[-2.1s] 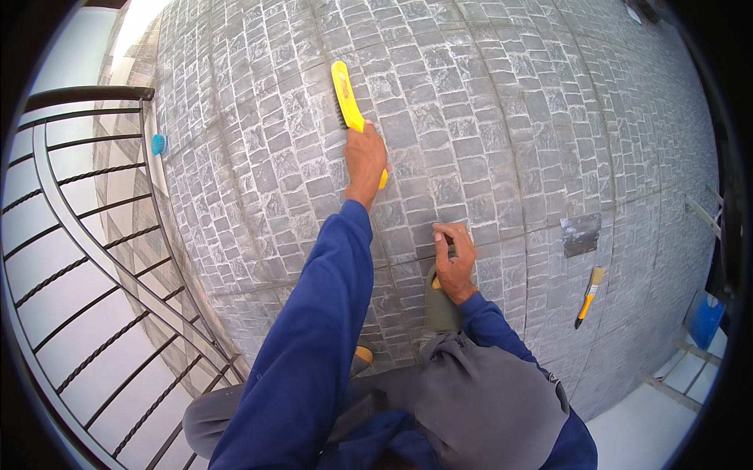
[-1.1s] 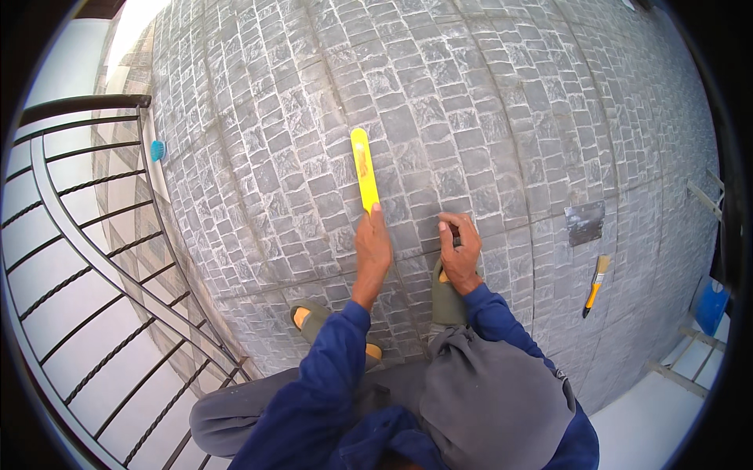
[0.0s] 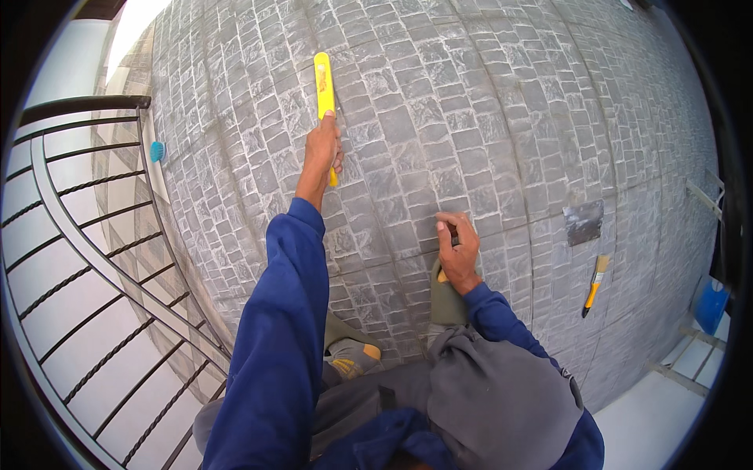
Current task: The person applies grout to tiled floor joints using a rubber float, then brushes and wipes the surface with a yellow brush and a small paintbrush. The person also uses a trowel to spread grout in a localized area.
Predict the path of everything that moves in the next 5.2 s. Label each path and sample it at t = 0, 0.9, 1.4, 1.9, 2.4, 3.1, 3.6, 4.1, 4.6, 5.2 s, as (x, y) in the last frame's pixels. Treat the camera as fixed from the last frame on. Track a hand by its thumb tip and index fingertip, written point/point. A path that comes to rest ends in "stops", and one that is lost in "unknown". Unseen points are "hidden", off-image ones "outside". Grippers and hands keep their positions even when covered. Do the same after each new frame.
yellow wire brush: (327, 108) (334, 169) (361, 175) (488, 162) (504, 158) stops
left hand: (329, 114)/(338, 138) (334, 178)/(342, 204) (374, 192)/(360, 188) (486, 186)/(481, 164) (505, 72)/(491, 51) (481, 88)/(473, 64) (473, 88)/(469, 62) (482, 86)/(473, 60) outside (618, 12)/(614, 0)
right hand: (441, 224)/(439, 216) (436, 224)/(435, 217) (443, 218)/(442, 211) (559, 159)/(558, 152) (562, 153)/(563, 149) (596, 78)/(611, 80) (588, 75)/(602, 83) (588, 73)/(601, 81) (590, 74)/(603, 82) (582, 81)/(593, 84)

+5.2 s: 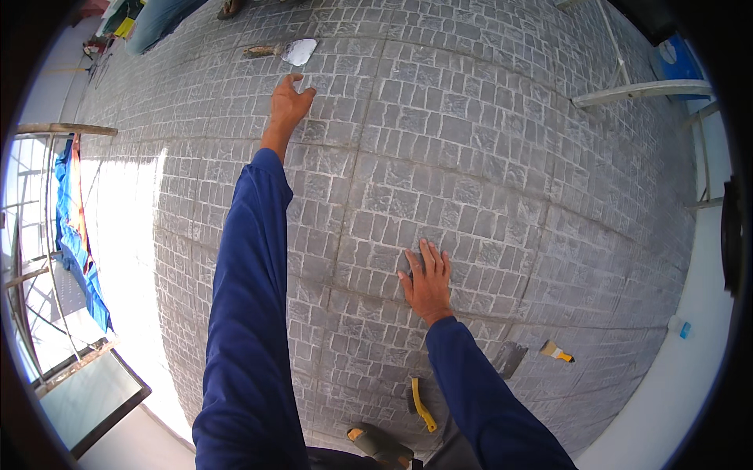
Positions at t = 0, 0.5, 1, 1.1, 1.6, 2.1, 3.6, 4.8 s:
metal scraper trowel with worn handle: (282, 51) (282, 51) (282, 51) (285, 51) (214, 65) (189, 349) outside (378, 456)
left hand: (316, 88)/(297, 76) (349, 151)/(316, 107) (287, 63)/(300, 35) (294, 70)/(304, 42) (219, 64)/(218, 48) (192, 319)/(187, 319) outside outside
right hand: (399, 273)/(408, 251) (400, 281)/(407, 258) (400, 288)/(405, 267) (401, 289)/(406, 268) (404, 277)/(412, 252) (402, 265)/(412, 236) (487, 264)/(494, 220) (399, 433)/(379, 426)

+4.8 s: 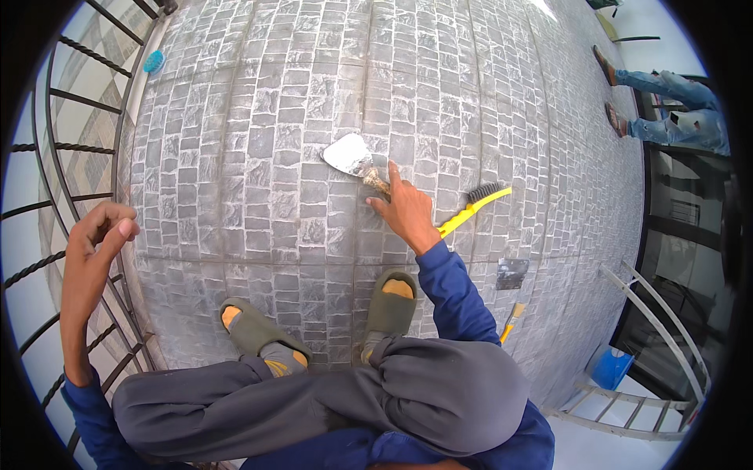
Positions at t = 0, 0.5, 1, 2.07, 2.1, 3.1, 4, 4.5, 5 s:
metal scraper trowel with worn handle: (366, 170) (367, 165) (414, 138) (356, 148) (356, 148) (362, 138) (365, 135) (348, 163) (367, 146)
left hand: (125, 228)/(126, 230) (217, 300)/(204, 251) (288, 325)/(294, 290) (213, 344)/(209, 297) (212, 342)/(207, 295) (216, 344)/(208, 294) (214, 341)/(209, 291) (223, 332)/(215, 283) (373, 172)/(369, 181)
right hand: (375, 199)/(391, 166) (364, 186)/(348, 188) (418, 148)/(390, 144) (359, 172)/(368, 151) (359, 172)/(368, 152) (366, 162)/(373, 153) (371, 157)/(377, 152) (351, 193)/(356, 189) (365, 227)/(381, 191)

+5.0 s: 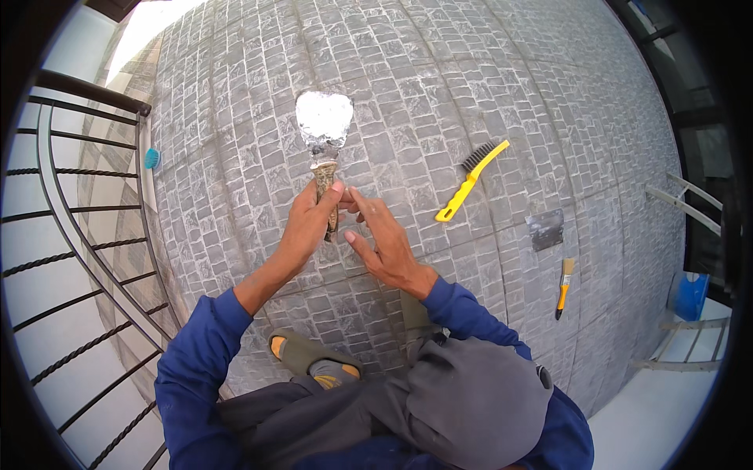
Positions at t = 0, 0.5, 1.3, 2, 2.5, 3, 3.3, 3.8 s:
metal scraper trowel with worn handle: (325, 162) (274, 119) (279, 120) (290, 120) (290, 123) (296, 124) (267, 92) (291, 115)
left hand: (336, 183)/(345, 191) (271, 134)/(262, 140) (273, 129)/(264, 127) (284, 125)/(277, 124) (286, 126)/(277, 132) (289, 126)/(282, 130) (264, 99)/(262, 109) (279, 139)/(274, 128)
right hand: (353, 233)/(355, 196) (391, 269)/(397, 267) (393, 269)/(402, 269) stops

